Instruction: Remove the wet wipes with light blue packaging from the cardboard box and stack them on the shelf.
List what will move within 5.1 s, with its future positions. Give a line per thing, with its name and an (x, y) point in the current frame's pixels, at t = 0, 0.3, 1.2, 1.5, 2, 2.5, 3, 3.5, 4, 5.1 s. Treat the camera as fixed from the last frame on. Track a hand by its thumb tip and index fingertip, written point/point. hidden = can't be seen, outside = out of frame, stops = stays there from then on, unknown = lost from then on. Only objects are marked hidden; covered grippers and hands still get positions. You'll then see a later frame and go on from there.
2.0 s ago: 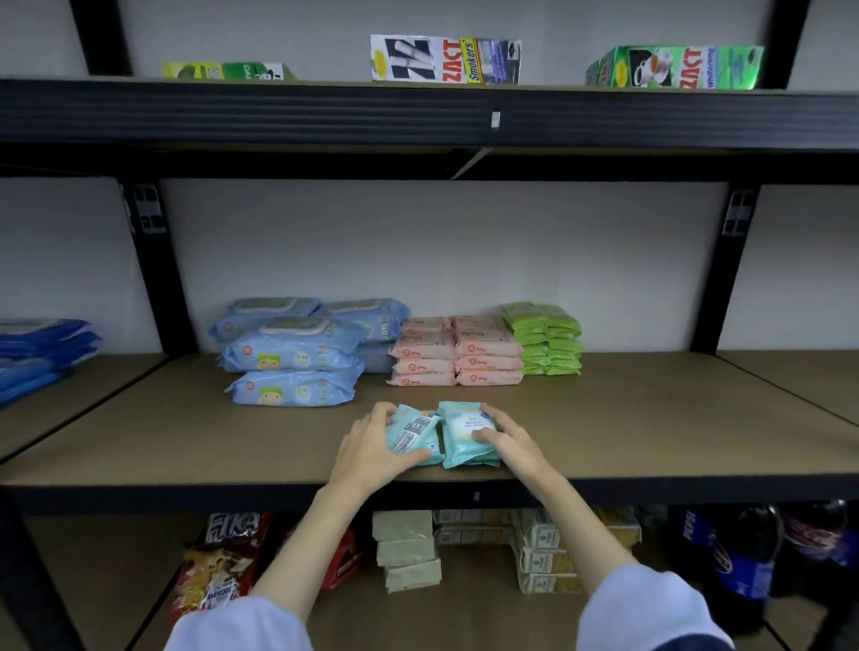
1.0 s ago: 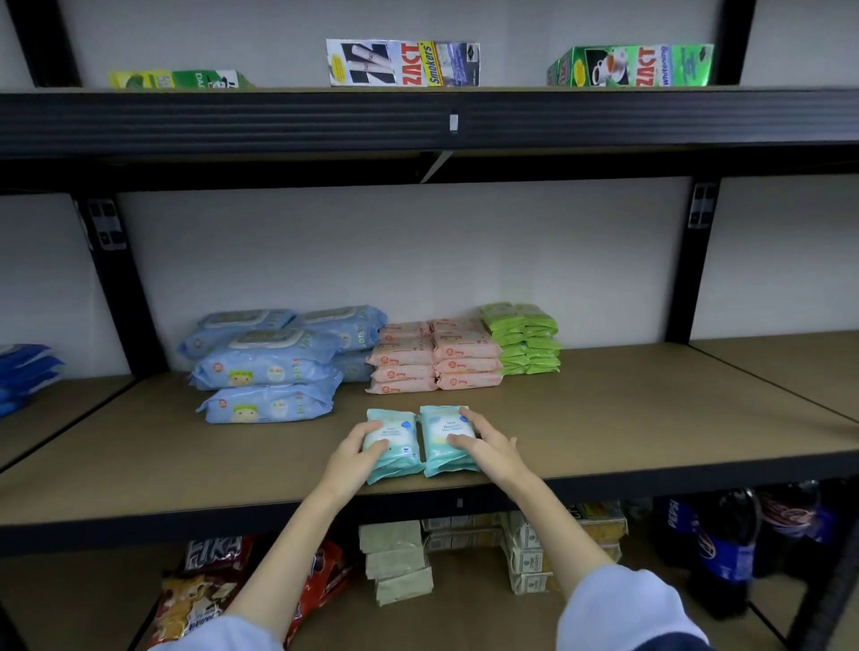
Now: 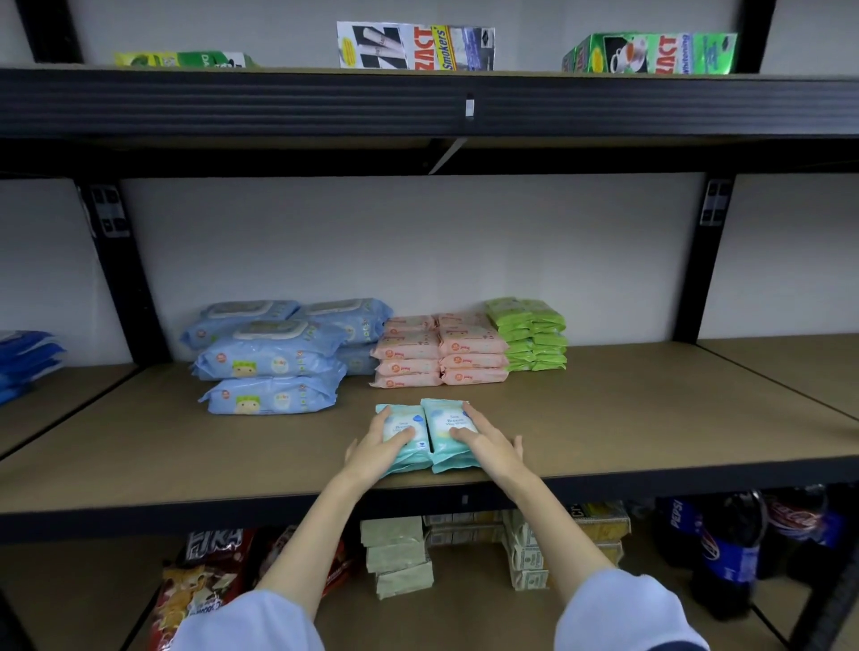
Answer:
light blue wet wipes pack: (404, 432) (403, 431) (399, 454) stops
light blue wet wipes pack: (451, 430) (454, 428) (456, 451) stops
light blue wet wipes pack: hidden hidden outside outside outside outside outside outside (385, 507) (398, 425)
light blue wet wipes pack: hidden hidden outside outside outside outside outside outside (505, 534) (454, 416)
left hand: (419, 423)/(391, 405) (413, 410)/(384, 403) (406, 649)/(396, 590) outside outside outside outside outside/(363, 631) (410, 536)/(369, 459) (413, 471)/(397, 408)
right hand: (454, 425)/(459, 399) (458, 405)/(468, 390) (472, 638)/(475, 590) outside outside outside outside outside/(490, 637) (505, 542)/(518, 493) (464, 411)/(463, 393)

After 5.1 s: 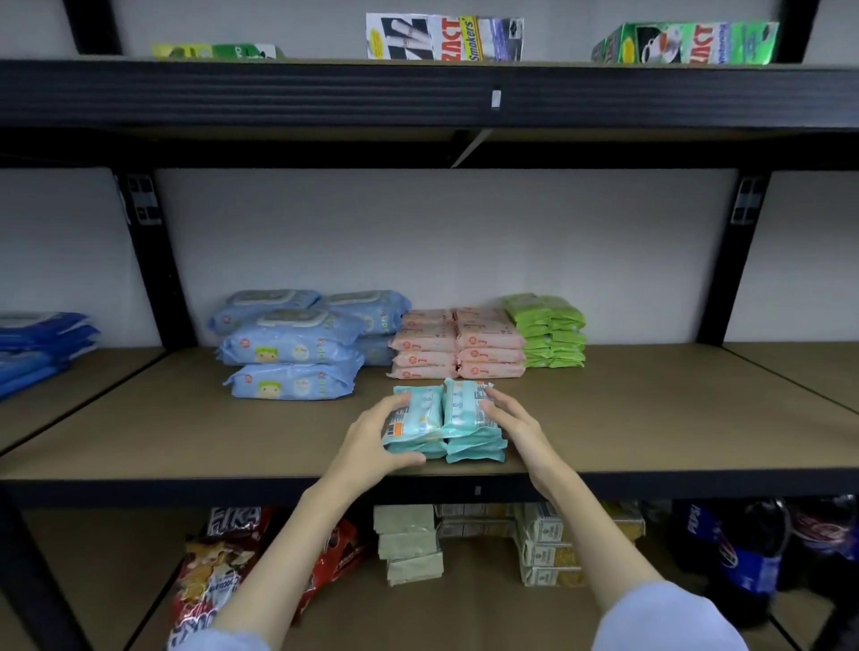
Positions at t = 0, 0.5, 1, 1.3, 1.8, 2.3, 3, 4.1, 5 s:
light blue wet wipes pack: (413, 415) (408, 379) (412, 407) stops
left hand: (426, 460)/(413, 398) (408, 360)/(389, 314) (415, 417)/(407, 385) (414, 425)/(390, 386) (421, 422)/(404, 382) (428, 404)/(404, 375) (411, 407)/(406, 374) (397, 525)/(391, 466) outside
right hand: (479, 403)/(478, 386) (476, 406)/(479, 387) (469, 384)/(479, 393) (446, 406)/(472, 366) (493, 390)/(475, 378) (466, 416)/(467, 382) (470, 409)/(477, 381) (481, 543)/(485, 496) outside

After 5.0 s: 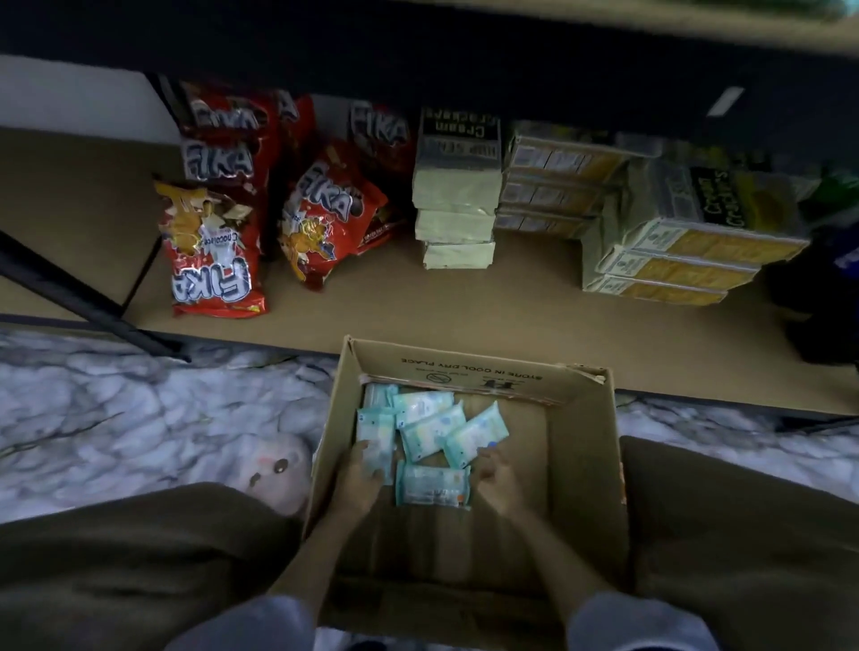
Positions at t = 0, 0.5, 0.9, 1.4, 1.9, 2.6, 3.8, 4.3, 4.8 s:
light blue wet wipes pack: (374, 442) (386, 445) (388, 454) (424, 375) (555, 169) outside outside outside outside
light blue wet wipes pack: (434, 485) (428, 475) (437, 483) (516, 397) outside outside outside outside outside
left hand: (376, 476)/(363, 449) (399, 470)/(377, 427) (402, 469)/(378, 428) (451, 402)/(421, 338) (605, 225)/outside outside outside unknown
right hand: (479, 484)/(481, 454) (422, 494)/(438, 459) (433, 506)/(447, 488) (510, 425)/(532, 391) outside outside unknown

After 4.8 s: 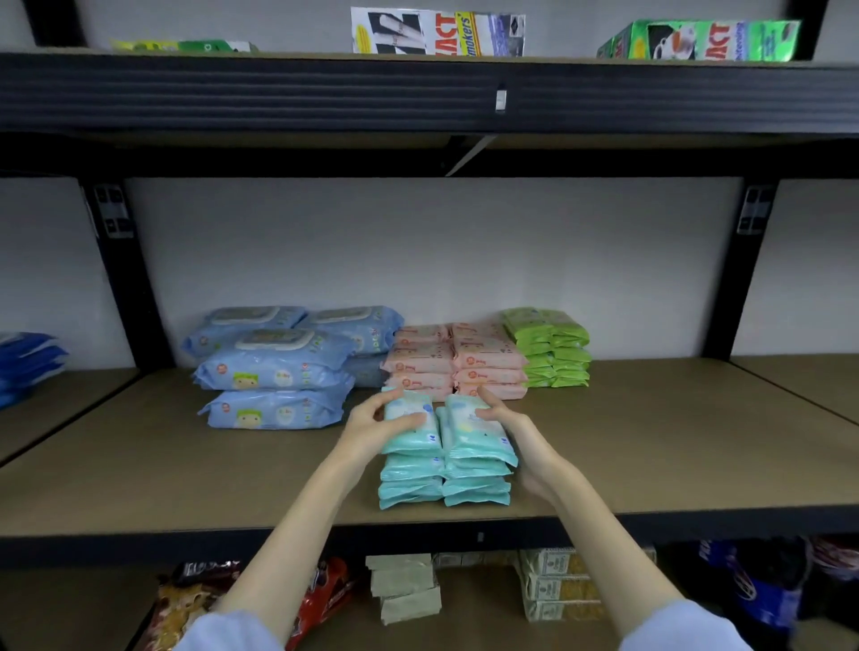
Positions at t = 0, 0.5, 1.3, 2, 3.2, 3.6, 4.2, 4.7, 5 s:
light blue wet wipes pack: (409, 423) (414, 427) (414, 428) (414, 427) hidden hidden hidden (411, 459) (411, 459)
light blue wet wipes pack: (475, 428) (469, 426) (466, 426) (468, 422) hidden hidden hidden (473, 451) (473, 451)
left hand: (432, 413)/(409, 392) (419, 418)/(403, 391) (424, 422)/(406, 394) (432, 418)/(405, 395) outside outside outside outside outside
right hand: (467, 420)/(468, 387) (450, 414)/(460, 388) (448, 418)/(461, 391) (467, 412)/(481, 399) outside outside outside outside outside/(515, 650)

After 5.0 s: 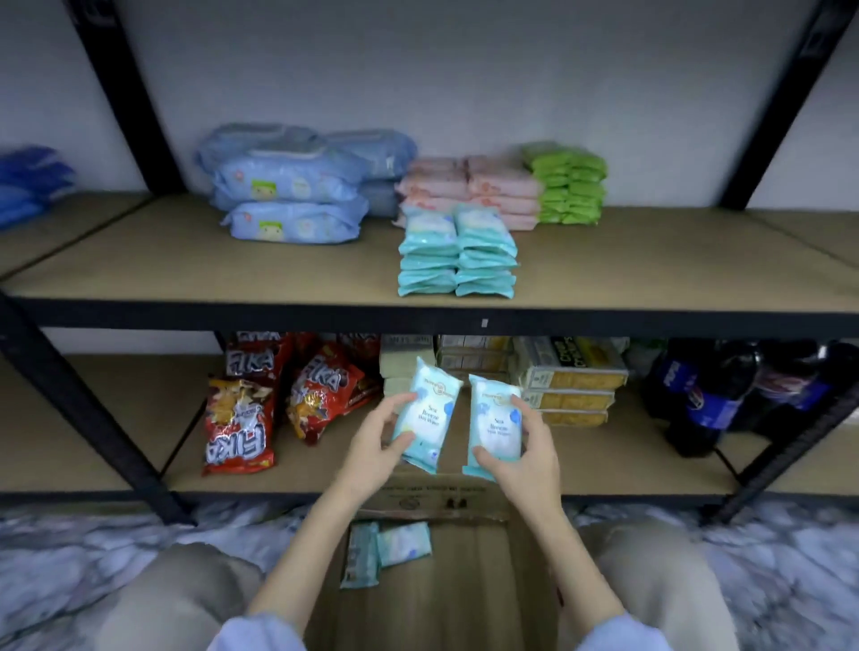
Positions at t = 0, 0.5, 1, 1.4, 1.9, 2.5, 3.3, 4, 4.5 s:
light blue wet wipes pack: (427, 413) (422, 228) (431, 212) (433, 212) (430, 212) (434, 211) (434, 209) (430, 218) (430, 218)
light blue wet wipes pack: (494, 425) (522, 238) (483, 213) (484, 214) (481, 216) (485, 215) (484, 210) (488, 217) (488, 217)
left hand: (412, 432)/(423, 397) (409, 245)/(409, 199) (423, 199)/(410, 185) (425, 199)/(418, 195) (440, 208)/(428, 193) (442, 184)/(432, 187) (440, 202)/(426, 183) (388, 499)/(384, 474) (371, 573)/(361, 559)
right hand: (475, 449)/(506, 397) (499, 260)/(537, 203) (477, 204)/(498, 203) (474, 178)/(496, 189) (469, 202)/(473, 194) (469, 175)/(471, 198) (486, 183)/(495, 183) (433, 473)/(433, 448) (411, 565)/(407, 549)

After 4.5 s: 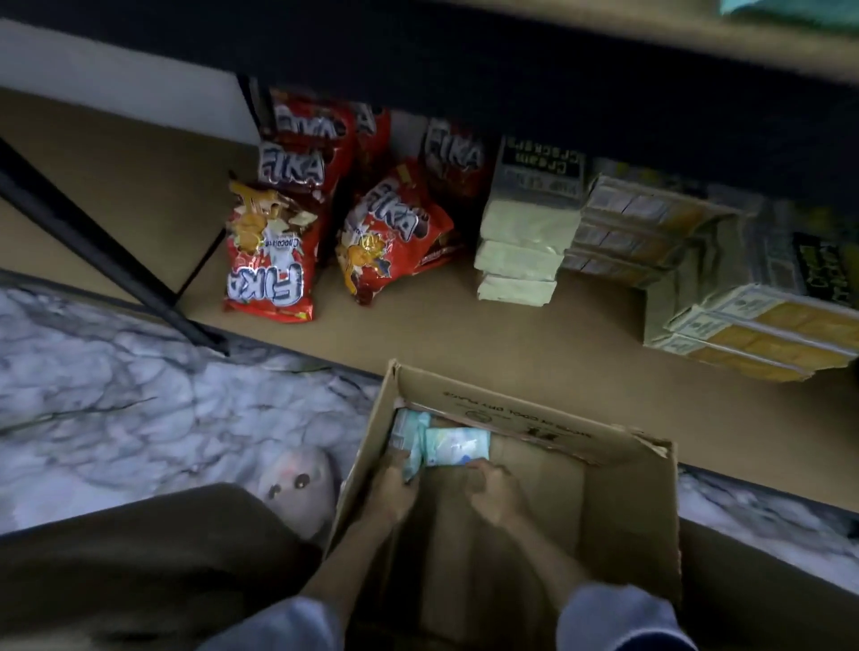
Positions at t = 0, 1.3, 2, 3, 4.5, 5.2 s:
light blue wet wipes pack: (407, 440) (434, 475) (832, 320) hidden outside outside
light blue wet wipes pack: (456, 446) (488, 476) outside hidden hidden outside
left hand: (414, 484)/(405, 459) (444, 503)/(429, 439) (810, 437)/outside unknown
right hand: (465, 491)/(462, 465) (488, 498)/(500, 445) outside unknown

